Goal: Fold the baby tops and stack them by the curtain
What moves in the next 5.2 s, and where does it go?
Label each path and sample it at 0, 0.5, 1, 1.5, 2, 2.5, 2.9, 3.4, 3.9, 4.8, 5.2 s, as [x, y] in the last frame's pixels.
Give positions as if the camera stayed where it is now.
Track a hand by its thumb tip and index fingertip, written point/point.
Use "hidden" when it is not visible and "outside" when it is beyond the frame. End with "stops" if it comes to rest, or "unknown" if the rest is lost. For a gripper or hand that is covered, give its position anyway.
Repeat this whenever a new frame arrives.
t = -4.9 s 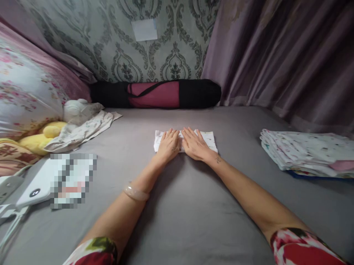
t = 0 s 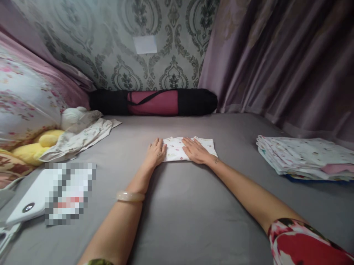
left hand: [165, 146]/[162, 141] [151, 142]/[152, 136] [147, 142]/[147, 137] [148, 140]/[148, 138] [148, 139]/[149, 138] [172, 143]/[173, 137] [177, 146]/[176, 139] [178, 146]/[177, 140] [182, 148]/[180, 140] [174, 145]/[169, 139] [173, 146]/[167, 140]
right hand: [183, 148]/[182, 140] [172, 149]/[172, 141] [170, 149]/[170, 141] [159, 149]/[160, 141] [150, 155]/[151, 144] [182, 147]/[181, 139] [182, 147]/[181, 139] [183, 146]/[181, 139] [186, 146]/[185, 138] [198, 142]/[200, 136] [200, 142]/[201, 139]

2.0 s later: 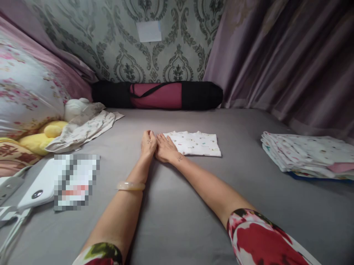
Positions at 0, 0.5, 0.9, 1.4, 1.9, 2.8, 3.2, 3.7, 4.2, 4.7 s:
white patterned baby top: [189, 144] [189, 144] [189, 144] [189, 144] [189, 144] [189, 144] [189, 144] [189, 144] [190, 143] [196, 122]
left hand: [151, 133]/[152, 132] [176, 137]/[176, 131] [180, 140]/[180, 133] [181, 140]/[180, 134] [186, 142]/[184, 135] [177, 139]/[172, 133] [176, 140]/[170, 135] [166, 139]/[167, 135] [169, 136]/[167, 134] [170, 115]/[168, 112]
right hand: [154, 148]/[154, 138] [185, 141]/[185, 134] [186, 141]/[184, 134] [186, 141]/[185, 133] [189, 141]/[188, 133] [201, 137]/[204, 131] [204, 137]/[205, 134] [209, 136]/[208, 134] [210, 135]/[209, 134] [222, 120]/[219, 117]

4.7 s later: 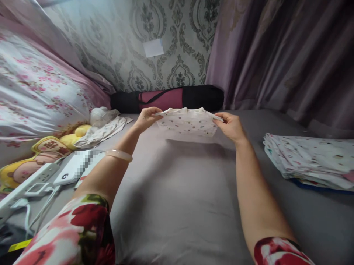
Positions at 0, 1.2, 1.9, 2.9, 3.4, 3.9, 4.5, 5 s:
white patterned baby top: [187, 124] [187, 145] stops
left hand: [163, 117]/[163, 115] [174, 155]/[174, 138] [181, 143]/[182, 137] [175, 140]/[173, 133] [167, 139]/[167, 133] [157, 134]/[158, 129] [153, 135]/[156, 130] [154, 135]/[157, 130]
right hand: [213, 121]/[210, 118] [181, 147]/[182, 138] [183, 143]/[183, 135] [199, 139]/[202, 132] [198, 140]/[202, 135] [175, 139]/[179, 133] [168, 141]/[173, 135] [156, 140]/[162, 134]

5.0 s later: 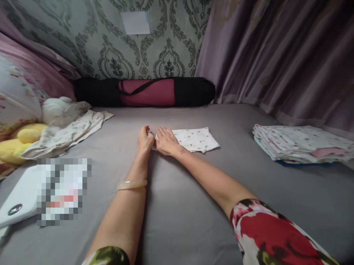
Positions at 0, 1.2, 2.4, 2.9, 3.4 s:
left hand: [149, 132]/[150, 126] [181, 139]/[180, 133] [163, 137]/[158, 135] [162, 139]/[156, 140] [166, 137]/[163, 137]

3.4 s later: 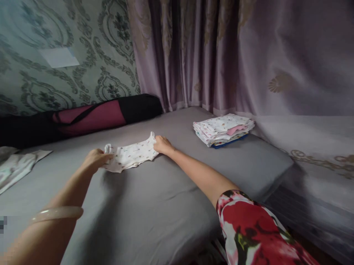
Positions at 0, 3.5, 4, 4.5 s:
white patterned baby top: [132, 155] [186, 115] stops
left hand: [113, 156]/[109, 158] [167, 141]/[162, 140] [129, 159]/[129, 153] [111, 161]/[108, 159]

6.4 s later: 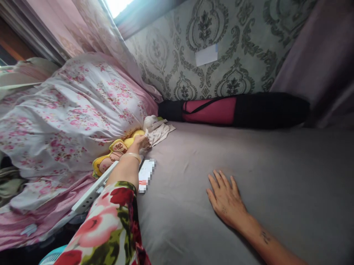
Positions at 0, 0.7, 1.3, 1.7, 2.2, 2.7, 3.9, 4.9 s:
pale long-sleeved baby top: [158, 132] [185, 138] [214, 161] [270, 184] [260, 193] [271, 191] [250, 173] [232, 153]
left hand: [153, 138]/[151, 139] [191, 142]/[195, 138] [217, 164]/[223, 161] [243, 174]/[252, 167] [268, 174]/[270, 173] [234, 171]/[233, 171] [219, 153]/[211, 151] [197, 117]/[192, 118]
right hand: [209, 190]/[209, 176] [217, 187]/[211, 175] [255, 164]/[245, 161] [313, 183]/[301, 184] [275, 190]/[262, 182] [311, 179]/[292, 172] [281, 171]/[275, 166] [320, 116]/[315, 115]

